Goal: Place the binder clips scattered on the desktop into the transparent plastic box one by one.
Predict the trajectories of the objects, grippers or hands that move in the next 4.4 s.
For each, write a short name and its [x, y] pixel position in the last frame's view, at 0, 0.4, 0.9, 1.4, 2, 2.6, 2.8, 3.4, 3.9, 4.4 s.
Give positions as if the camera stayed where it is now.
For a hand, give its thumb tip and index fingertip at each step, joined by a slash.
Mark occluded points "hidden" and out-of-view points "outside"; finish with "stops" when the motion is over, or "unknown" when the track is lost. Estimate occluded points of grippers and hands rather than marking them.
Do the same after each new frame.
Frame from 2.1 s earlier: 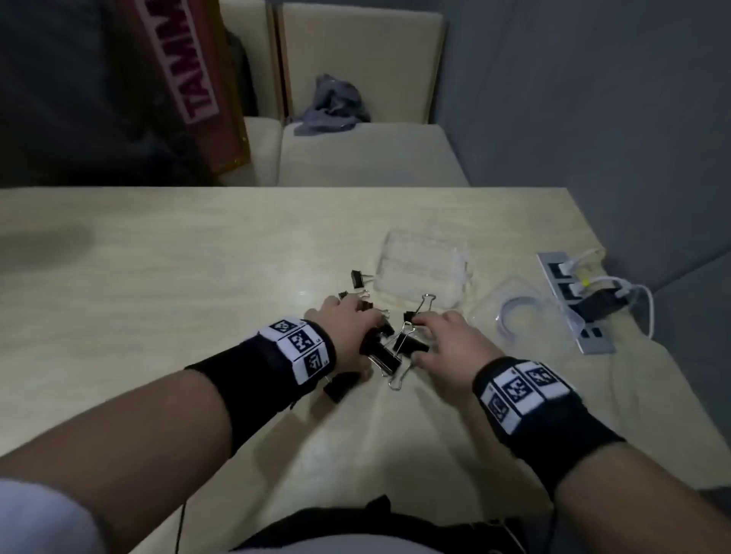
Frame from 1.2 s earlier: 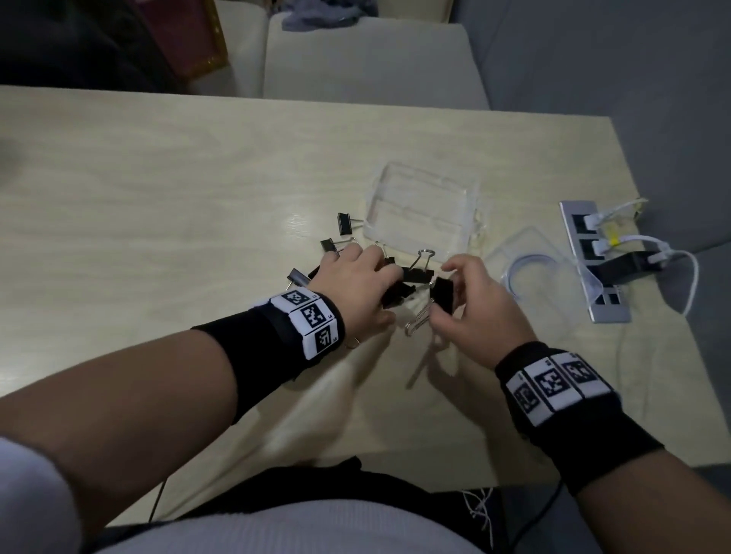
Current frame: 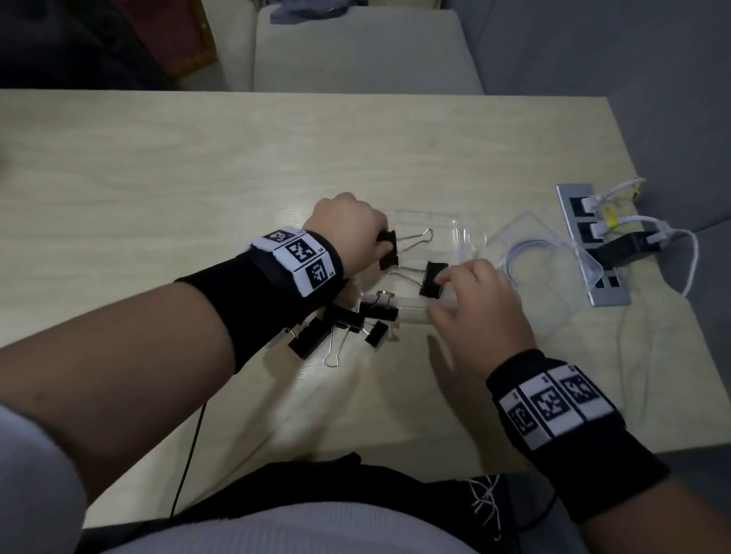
large black binder clip: [387, 249] [370, 280] [372, 278] [369, 279] [359, 293] stops
large black binder clip: [345, 318] [345, 318] [345, 318] [345, 318] [347, 332] [353, 316] [353, 299] [409, 245] [437, 257] [453, 254]
small black binder clip: [379, 311] [374, 318] [418, 277] [426, 277] [436, 276] [435, 259] [434, 253] hidden hidden hidden
left hand: [391, 240]/[382, 229] [382, 254]/[373, 257] [375, 253]/[378, 246] [372, 256]/[377, 252] [336, 368]/[334, 312] [334, 313]/[333, 309] [338, 302]/[336, 296] [396, 251]/[384, 244] [409, 275]/[420, 243] [404, 276]/[418, 253]
right hand: [435, 300]/[437, 282] [383, 320]/[382, 316] [462, 253]/[451, 271] [423, 247]/[436, 243] [372, 353]/[372, 335] [414, 287]/[427, 281] [448, 262]/[434, 264] [434, 229]/[428, 226] [448, 262]/[446, 247] [450, 261]/[468, 275]

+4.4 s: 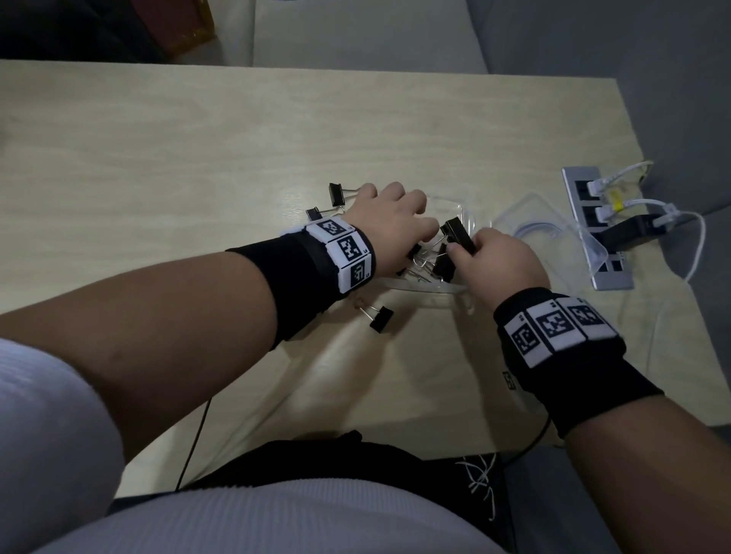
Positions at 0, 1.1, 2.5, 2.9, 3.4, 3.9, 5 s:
large black binder clip: [458, 235] [445, 243] [399, 262] stops
large black binder clip: [295, 320] [295, 320] [286, 327] [302, 304] [400, 233] [406, 254] [395, 248]
left hand: [408, 257]/[422, 234] [416, 253]/[409, 251] [294, 350]/[302, 292] [318, 338]/[310, 289] [424, 249]/[398, 213] [399, 258]/[409, 236] [393, 256]/[406, 237]
right hand: [455, 241]/[472, 256] [444, 255]/[463, 288] [367, 324]/[365, 298] [417, 275]/[414, 265] [420, 272]/[427, 258] [422, 266]/[432, 241] [424, 263]/[421, 235]

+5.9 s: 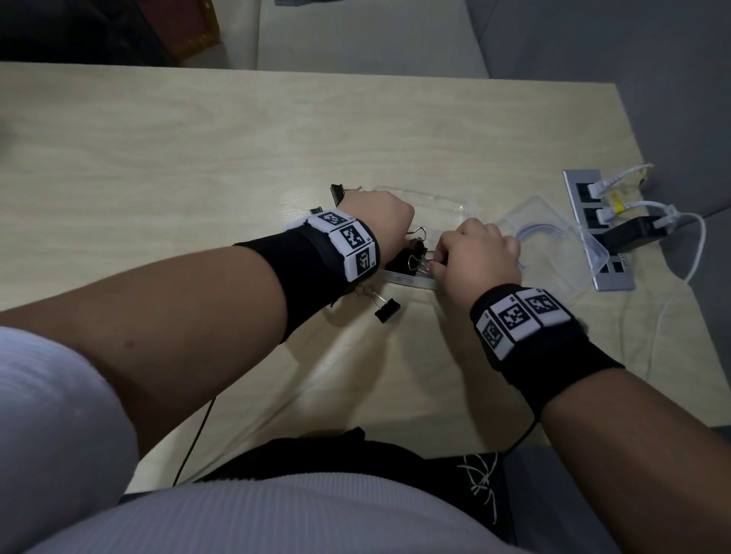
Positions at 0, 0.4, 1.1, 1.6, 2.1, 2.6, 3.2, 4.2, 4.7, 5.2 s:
transparent plastic box: [418, 238] [418, 238] [418, 238] [418, 238] [418, 238] [418, 238] [418, 238] [400, 271] [411, 242] [411, 242]
small black binder clip: [387, 310] [387, 310] [387, 310] [385, 300] [426, 219] [421, 228] stops
small black binder clip: hidden hidden hidden hidden hidden [322, 212] hidden [386, 198] stops
small black binder clip: [340, 231] [340, 231] [340, 231] [340, 231] [340, 231] [340, 231] [344, 233] [333, 229] [327, 243] [304, 266]
small black binder clip: [303, 257] [303, 257] [303, 257] [303, 257] [303, 257] [303, 257] [303, 257] [303, 257] [303, 257] [331, 298]
small black binder clip: [334, 277] [334, 277] [334, 277] [332, 286] [329, 297] [327, 310] [390, 262] [427, 218] stops
left hand: [403, 232]/[388, 229] [391, 231]/[385, 231] [374, 218]/[395, 214] [329, 313]/[340, 251] [330, 283]/[335, 263] [307, 206]/[319, 216] [330, 242]/[328, 235] [336, 203]/[349, 183] [305, 290]/[329, 242] [302, 287]/[309, 258]
right hand: [434, 257]/[439, 257] [435, 259]/[429, 231] [460, 252]/[450, 236] [376, 324]/[374, 311] [417, 226]/[418, 201] [337, 326]/[315, 292] [382, 267]/[379, 250] [390, 274]/[384, 269] [347, 304]/[341, 283] [353, 315]/[347, 303]

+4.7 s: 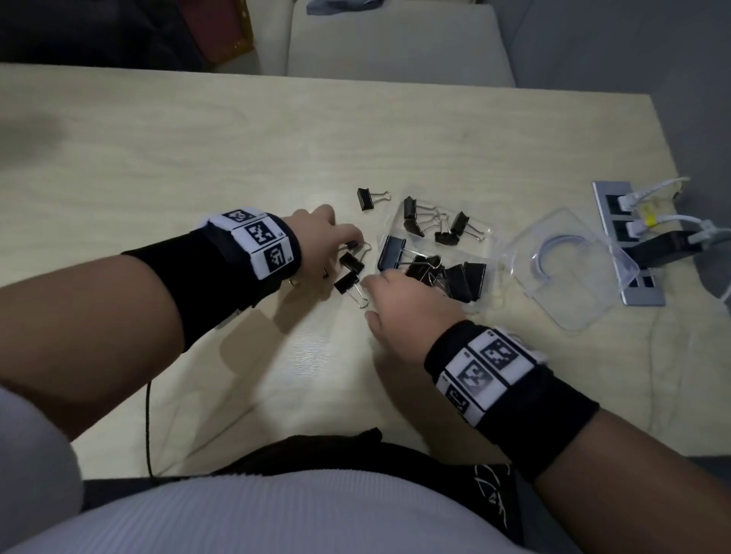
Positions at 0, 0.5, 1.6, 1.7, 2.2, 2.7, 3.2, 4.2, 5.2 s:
transparent plastic box: [436, 254] [436, 254] [436, 254] [436, 254] [436, 254] [436, 254] [436, 254] [404, 276] [408, 279]
large black binder clip: [471, 281] [471, 281] [471, 281] [471, 281] [471, 281] [471, 281] [471, 281] [471, 281] [438, 306]
large black binder clip: [432, 270] [432, 270] [432, 270] [432, 270] [432, 270] [432, 270] [432, 270] [432, 270] [407, 297]
small black binder clip: [365, 199] [365, 199] [365, 199] [365, 199] [365, 199] [365, 199] [371, 210] [382, 234] hidden
small black binder clip: [353, 246] [330, 267] [333, 257] [333, 257] [336, 270] hidden hidden hidden hidden
small black binder clip: [346, 282] [361, 299] [378, 291] [378, 291] [386, 297] [394, 335] [489, 228] [436, 253] [436, 253]
left hand: [329, 291]/[354, 245] [327, 288]/[333, 259] [377, 190]/[393, 167] [357, 206]/[369, 182] [329, 284]/[332, 267] [344, 251]/[342, 247] [420, 188]/[429, 170] [377, 231]/[394, 220] [392, 293]/[408, 280]
right hand: [370, 306]/[365, 285] [374, 317]/[369, 305] [427, 261]/[420, 243] [395, 299]/[379, 282] [400, 343]/[382, 314] [402, 334]/[400, 326] [477, 220]/[469, 209] [459, 289]/[450, 263] [429, 305]/[424, 290]

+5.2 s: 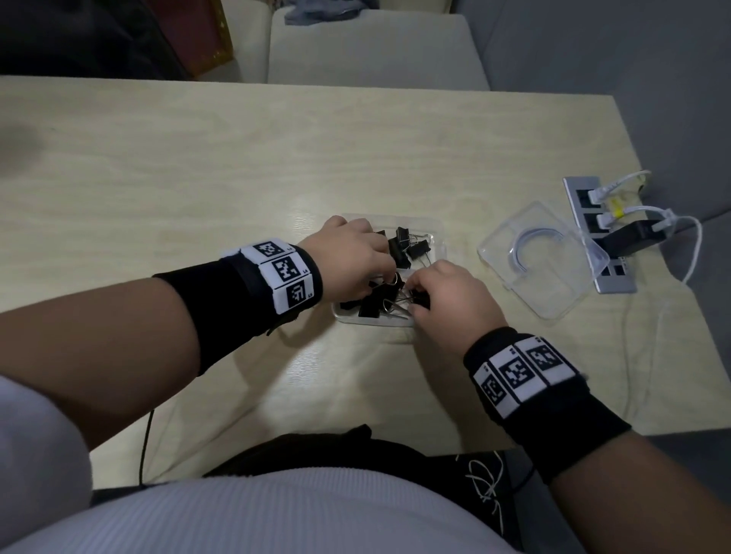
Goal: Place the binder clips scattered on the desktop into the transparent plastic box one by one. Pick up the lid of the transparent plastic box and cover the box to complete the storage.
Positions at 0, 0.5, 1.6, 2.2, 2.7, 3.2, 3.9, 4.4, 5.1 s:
transparent lid with handle: [543, 259] [543, 259] [528, 260] [441, 157] [396, 256] [396, 260] [391, 267] stops
left hand: [375, 289]/[391, 276] [393, 305]/[396, 287] [347, 230]/[353, 199] [354, 183]/[352, 156] [353, 241]/[335, 261] [356, 244]/[335, 263] [342, 248]/[316, 257] [350, 254]/[327, 265] [333, 254]/[325, 253]
right hand: [412, 299]/[407, 285] [425, 297]/[417, 287] [513, 303]/[509, 293] [477, 219]/[486, 203] [469, 245]/[457, 245] [457, 243]/[445, 253] [453, 254]/[450, 252] [450, 265]/[454, 259] [460, 261]/[455, 259]

